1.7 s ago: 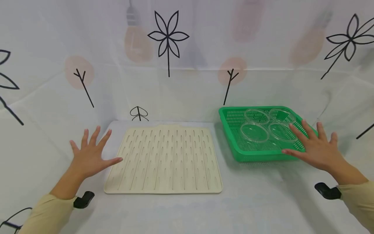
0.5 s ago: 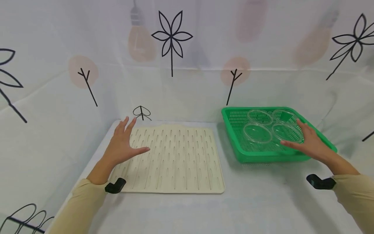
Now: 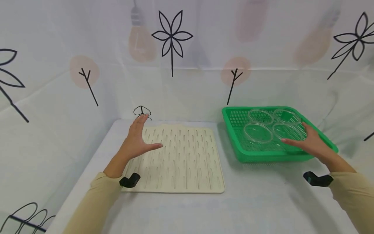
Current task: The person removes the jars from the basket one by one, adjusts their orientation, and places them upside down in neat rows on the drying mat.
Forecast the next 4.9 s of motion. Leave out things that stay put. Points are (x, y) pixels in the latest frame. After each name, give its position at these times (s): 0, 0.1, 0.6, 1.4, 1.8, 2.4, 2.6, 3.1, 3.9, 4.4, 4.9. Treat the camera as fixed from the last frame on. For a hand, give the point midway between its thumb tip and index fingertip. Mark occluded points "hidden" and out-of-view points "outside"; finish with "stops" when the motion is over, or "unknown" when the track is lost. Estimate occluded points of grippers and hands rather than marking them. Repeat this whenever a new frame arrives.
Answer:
clear plastic jar: (285, 138) (285, 138) (285, 138) (284, 134) (287, 129) (290, 120) (291, 117) (280, 113) (252, 110) (237, 114) (224, 121)
left hand: (160, 130) (163, 130) (172, 129) (186, 126) (193, 125) (202, 123) (204, 124) (208, 122) (219, 119) (223, 119) (223, 120)
right hand: (301, 130) (300, 131) (301, 132) (301, 127) (305, 119) (306, 107) (306, 104) (291, 98) (259, 98) (241, 105) (226, 119)

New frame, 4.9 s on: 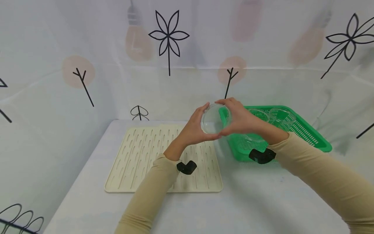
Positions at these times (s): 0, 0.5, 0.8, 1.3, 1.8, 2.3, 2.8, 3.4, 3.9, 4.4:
clear plastic jar: (221, 120) (214, 119) (209, 117) (203, 116) (200, 118) (201, 117) (204, 116) (201, 114) (200, 114) (196, 113)
left hand: (220, 119) (213, 119) (205, 117) (198, 116) (194, 117) (191, 117) (193, 120) (196, 125) stops
right hand: (223, 118) (224, 114) (227, 112) (226, 119) (217, 129) (216, 127) (223, 119) (224, 112) (220, 111) (214, 109)

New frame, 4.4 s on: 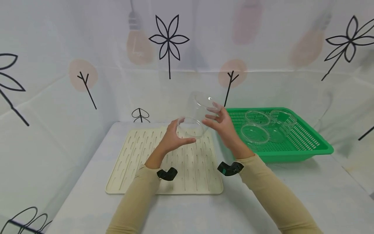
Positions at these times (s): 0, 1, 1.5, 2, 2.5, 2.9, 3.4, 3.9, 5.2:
clear plastic jar: (196, 115) (189, 114) (182, 117) (172, 121) (165, 125) (161, 129) (155, 134) (152, 133) (153, 128)
left hand: (195, 129) (165, 141) (149, 153) (131, 170) (121, 180) (121, 179) unknown
right hand: (214, 111) (204, 110) (195, 113) (185, 117) (176, 121) (171, 124) (164, 130) (163, 139) (168, 135)

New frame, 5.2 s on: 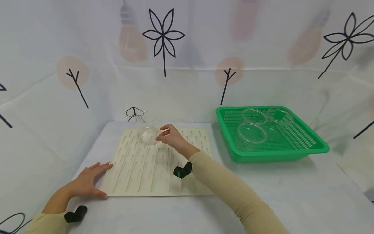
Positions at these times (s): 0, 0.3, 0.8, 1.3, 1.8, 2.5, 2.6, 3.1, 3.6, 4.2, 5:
right hand: (163, 135) (168, 132) (177, 132) (186, 128) (199, 122) (224, 114) (228, 112) (246, 107) (260, 106) (266, 110) (269, 128)

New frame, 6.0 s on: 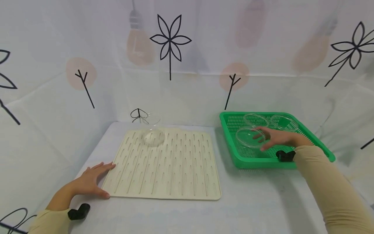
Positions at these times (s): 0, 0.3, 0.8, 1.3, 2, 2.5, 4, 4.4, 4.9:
clear plastic jar: (250, 144) (246, 142) (246, 141) (245, 136) (241, 128) (235, 126) (216, 122) (209, 125) (203, 129)
right hand: (261, 140) (257, 138) (256, 135) (253, 127) (245, 117) (238, 117) (213, 121) (206, 123) (198, 127)

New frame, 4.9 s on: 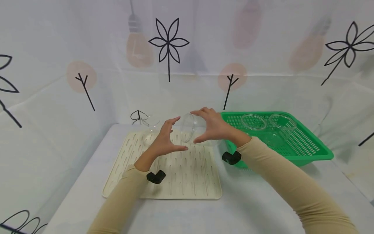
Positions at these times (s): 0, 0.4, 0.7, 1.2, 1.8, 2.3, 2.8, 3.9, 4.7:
clear plastic jar: (201, 129) (197, 131) (197, 132) (192, 131) (192, 131) (191, 127) (191, 123) (191, 124) (189, 120)
left hand: (189, 133) (191, 133) (192, 133) (185, 133) (181, 131) (180, 129) (180, 130) (183, 138) (154, 152)
right hand: (197, 127) (194, 130) (195, 131) (202, 124) (210, 129) (202, 140) (206, 135) (204, 123) (201, 119)

